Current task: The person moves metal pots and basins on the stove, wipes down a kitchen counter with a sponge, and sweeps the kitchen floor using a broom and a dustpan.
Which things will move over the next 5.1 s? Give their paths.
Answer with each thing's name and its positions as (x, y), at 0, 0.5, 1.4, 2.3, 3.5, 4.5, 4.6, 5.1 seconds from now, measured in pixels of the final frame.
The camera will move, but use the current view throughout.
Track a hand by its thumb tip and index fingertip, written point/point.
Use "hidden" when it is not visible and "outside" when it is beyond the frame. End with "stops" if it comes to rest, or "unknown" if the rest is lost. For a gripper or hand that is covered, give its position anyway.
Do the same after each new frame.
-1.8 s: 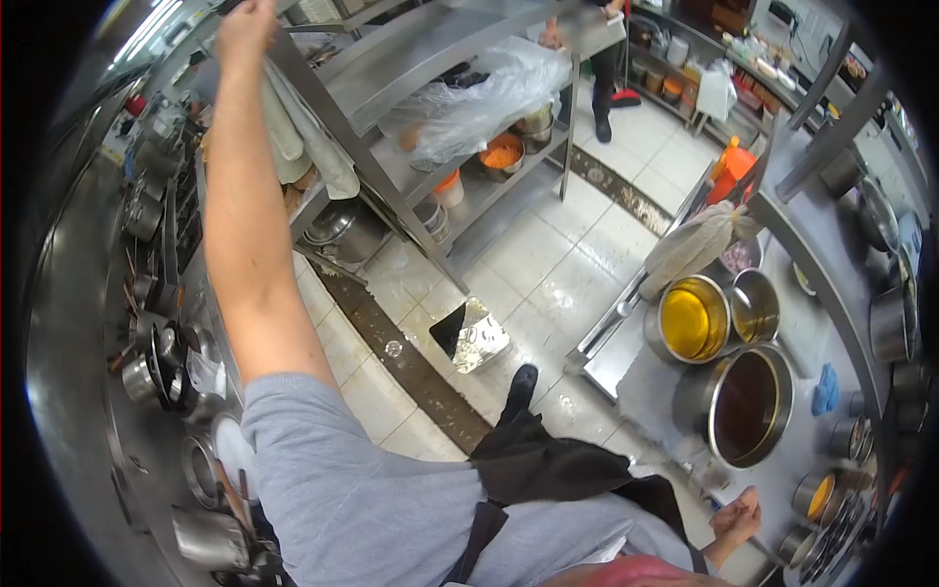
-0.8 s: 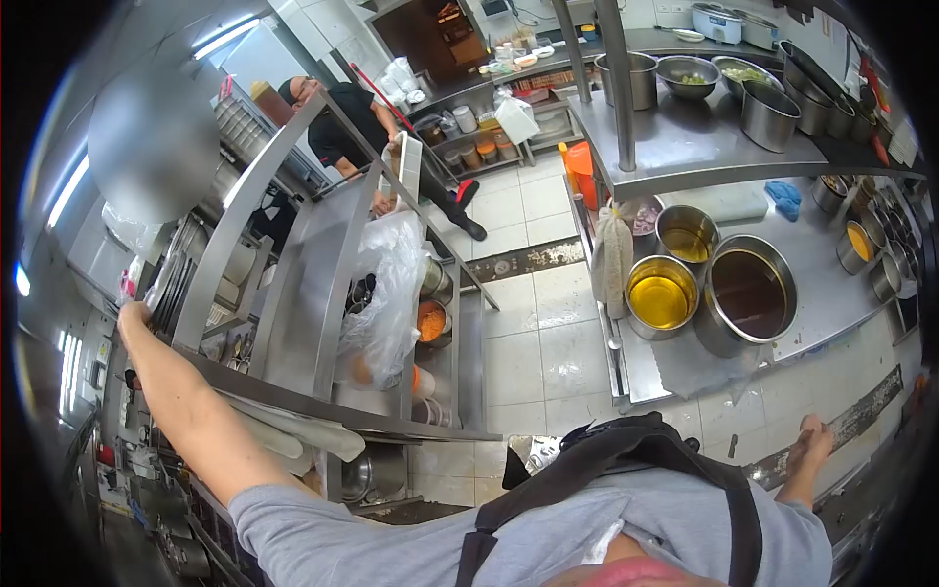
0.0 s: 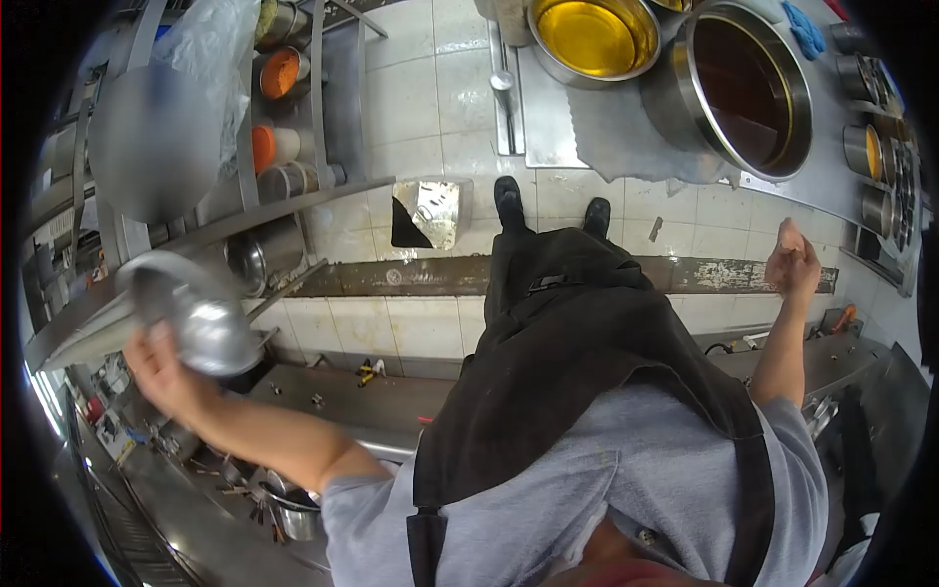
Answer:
small steel bowl: (192, 311) (444, 333) (613, 293) (720, 211) (703, 227) (685, 229) (681, 230) (681, 241)
pink sponge cloth: (788, 242) (792, 246) (831, 179) (752, 126) (761, 204) (852, 218) (841, 190) (752, 32)
left hand: (153, 331)/(142, 330) (405, 354)/(393, 347) (587, 299)/(577, 290) (701, 220)/(693, 214) (694, 234)/(687, 224) (674, 230)/(667, 222) (668, 234)/(660, 226) (668, 254)/(659, 248)
right hand: (795, 251)/(798, 236) (804, 252)/(805, 241) (844, 191)/(848, 184) (789, 164)/(788, 145) (793, 212)/(790, 209) (862, 226)/(866, 224) (855, 208)/(863, 202) (788, 55)/(786, 41)

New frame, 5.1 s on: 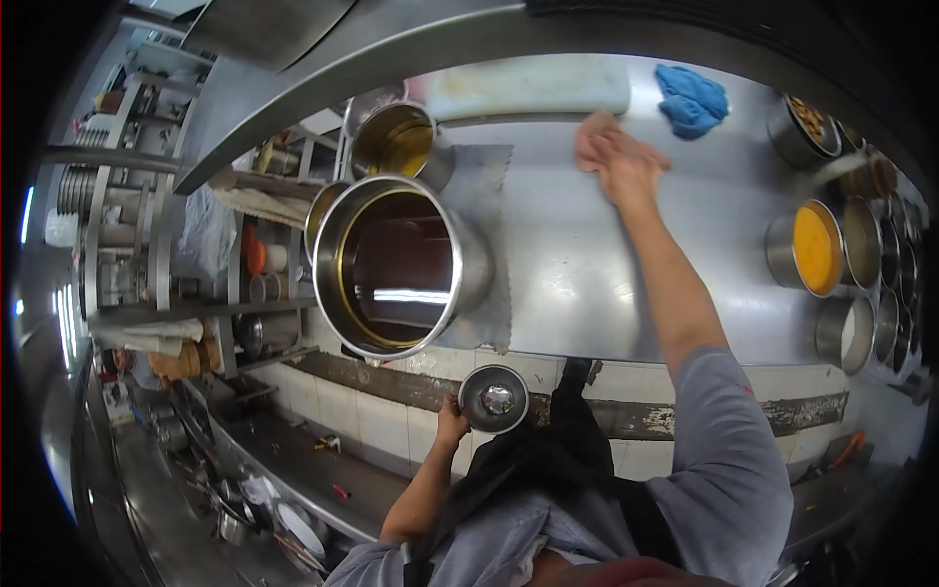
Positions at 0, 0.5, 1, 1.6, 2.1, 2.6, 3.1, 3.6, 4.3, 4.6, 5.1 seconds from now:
small steel bowl: (493, 398) (516, 378) (487, 395) (446, 423) (406, 449) (373, 477) (319, 475) (317, 474) (296, 383) (267, 348) (381, 381)
pink sponge cloth: (597, 141) (548, 317) (561, 349) (593, 364) (571, 226) (589, 224) stops
left hand: (469, 408)/(461, 401) (488, 386)/(481, 381) (457, 413)/(449, 404) (425, 442)/(418, 437) (392, 476)/(387, 472) (370, 497)/(368, 496) (319, 496)/(320, 497) (320, 489)/(318, 491) (284, 400)/(282, 400) (255, 363)/(255, 362) (297, 357)/(297, 352)
right hand: (614, 157)/(606, 136) (542, 331)/(531, 330) (557, 381)/(539, 373) (596, 370)/(592, 369) (571, 277)/(558, 248) (474, 444)/(477, 436) (401, 436)/(403, 425) (365, 386)/(373, 382) (285, 382)/(294, 374) (251, 375)/(263, 369) (383, 413)/(391, 411)

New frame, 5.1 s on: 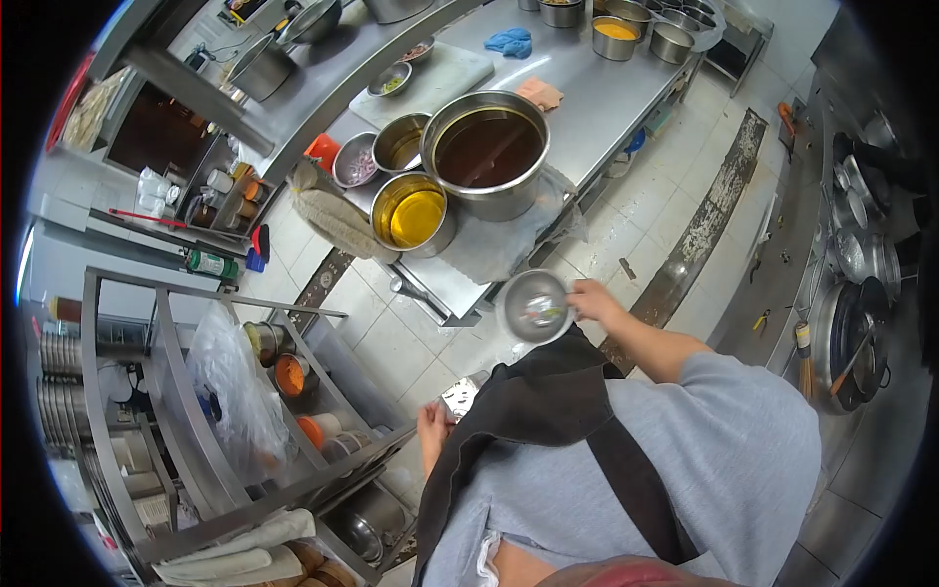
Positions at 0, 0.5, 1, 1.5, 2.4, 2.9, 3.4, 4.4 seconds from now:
small steel bowl: (536, 305) (606, 124) (460, 76) (427, 75) stops
left hand: (441, 412)/(436, 411) (478, 456)/(473, 457) (480, 421)/(474, 423) (525, 438)/(533, 441) (568, 473)/(568, 471) (615, 471)/(618, 465) (513, 524)/(514, 523) (241, 578)/(234, 577)
right hand: (567, 300)/(568, 300) (631, 137)/(630, 143) (476, 59)/(477, 64) (531, 93)/(520, 91) (492, 324)/(485, 324) (427, 394)/(421, 393) (449, 397)/(448, 390) (350, 477)/(337, 464)

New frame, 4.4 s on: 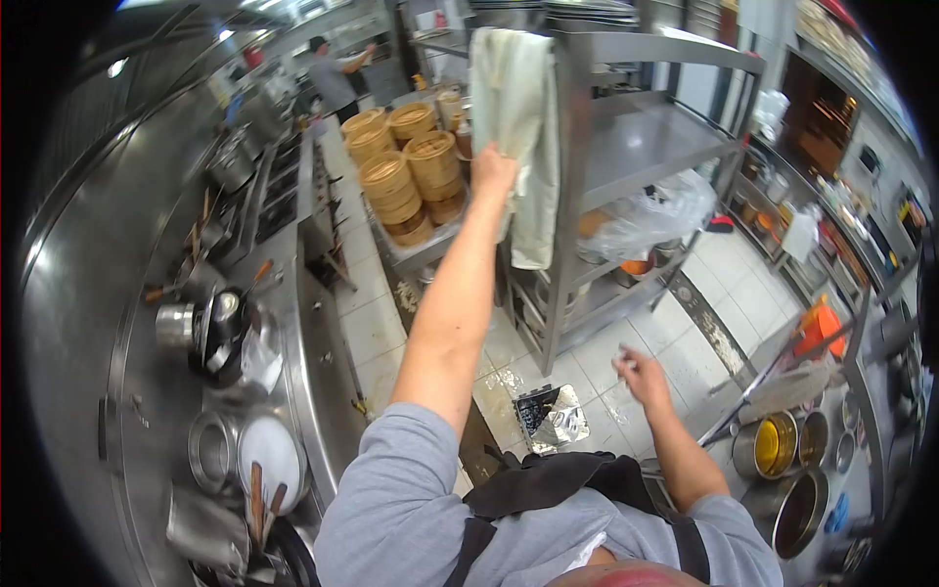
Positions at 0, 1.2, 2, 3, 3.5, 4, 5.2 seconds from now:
left hand: (504, 160)/(499, 146) (454, 479)/(450, 479) (447, 448)/(449, 446) (622, 356)/(621, 350) (519, 446)/(514, 446) (609, 364)/(607, 363) (720, 259)/(718, 261)
right hand: (615, 365)/(622, 349) (532, 470)/(510, 459) (676, 477)/(678, 475) (758, 432)/(760, 425) (900, 325)/(902, 319) (905, 310)/(900, 330) (809, 225)/(809, 226)

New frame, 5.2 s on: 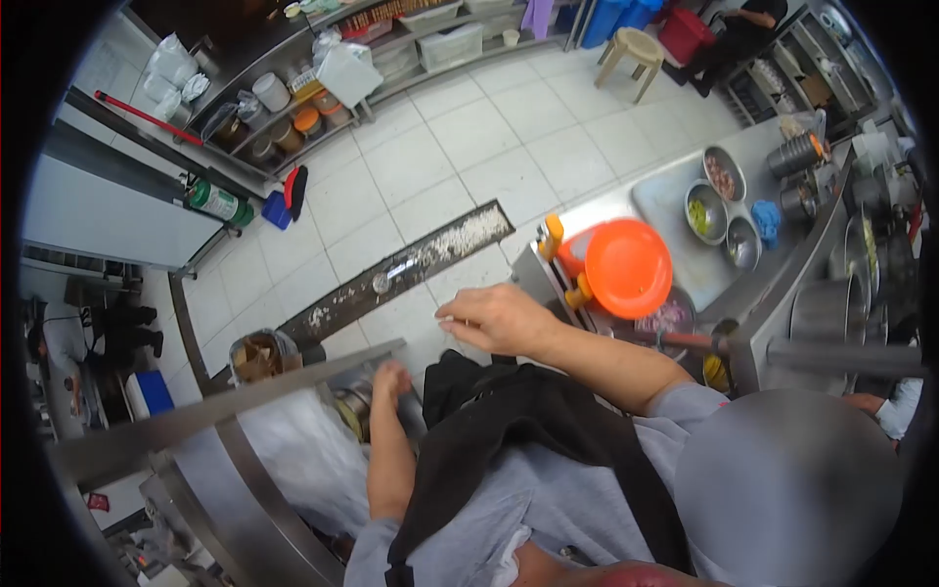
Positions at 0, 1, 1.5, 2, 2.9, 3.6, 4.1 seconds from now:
red broom: (191, 138) (191, 138) (191, 138) (186, 135) (211, 90) (277, 68) (400, 126)
blue long-handled dustpan: (276, 210) (276, 210) (276, 210) (276, 210) (281, 202) (284, 208) (341, 182)
left hand: (399, 365)/(400, 364) (283, 273)/(284, 274) (229, 208)/(230, 210) (179, 123)/(178, 127) (212, 155)/(208, 155) (232, 163)/(230, 169) (285, 111)/(284, 116)
right hand: (449, 326)/(447, 316) (412, 135)/(416, 138) (337, 93)/(341, 92) (202, 85)/(205, 84) (201, 38)/(205, 42) (275, 12)/(271, 21) (404, 79)/(381, 100)

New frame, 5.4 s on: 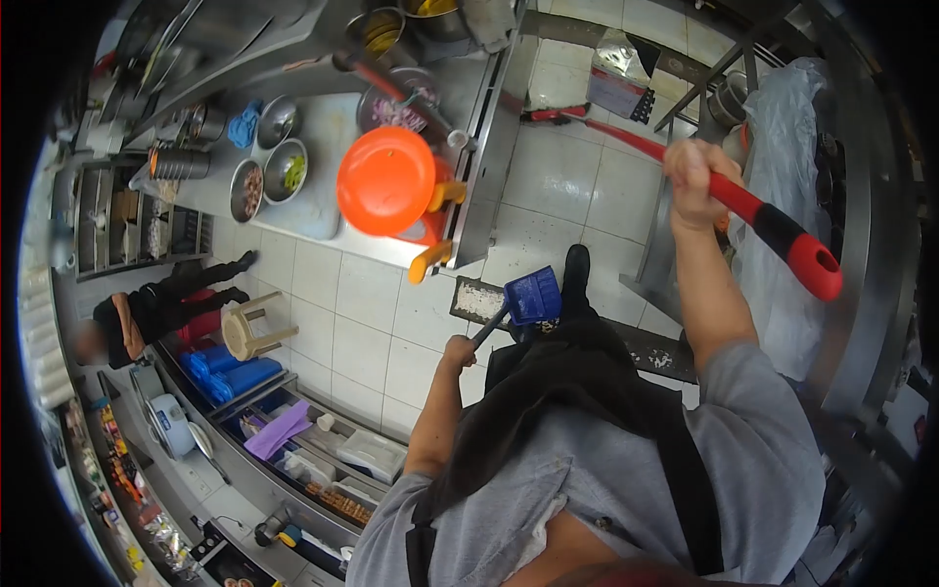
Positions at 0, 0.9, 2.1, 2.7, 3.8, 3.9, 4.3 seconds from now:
red broom: (656, 151) outside hidden outside outside outside outside
blue long-handled dustpan: (531, 296) (580, 134) outside outside outside stops
left hand: (473, 342)/(473, 353) (536, 179)/(539, 189) (563, 3)/(560, 9) (501, 5)/(505, 7) outside outside outside
right hand: (691, 150)/(686, 168) outside unknown

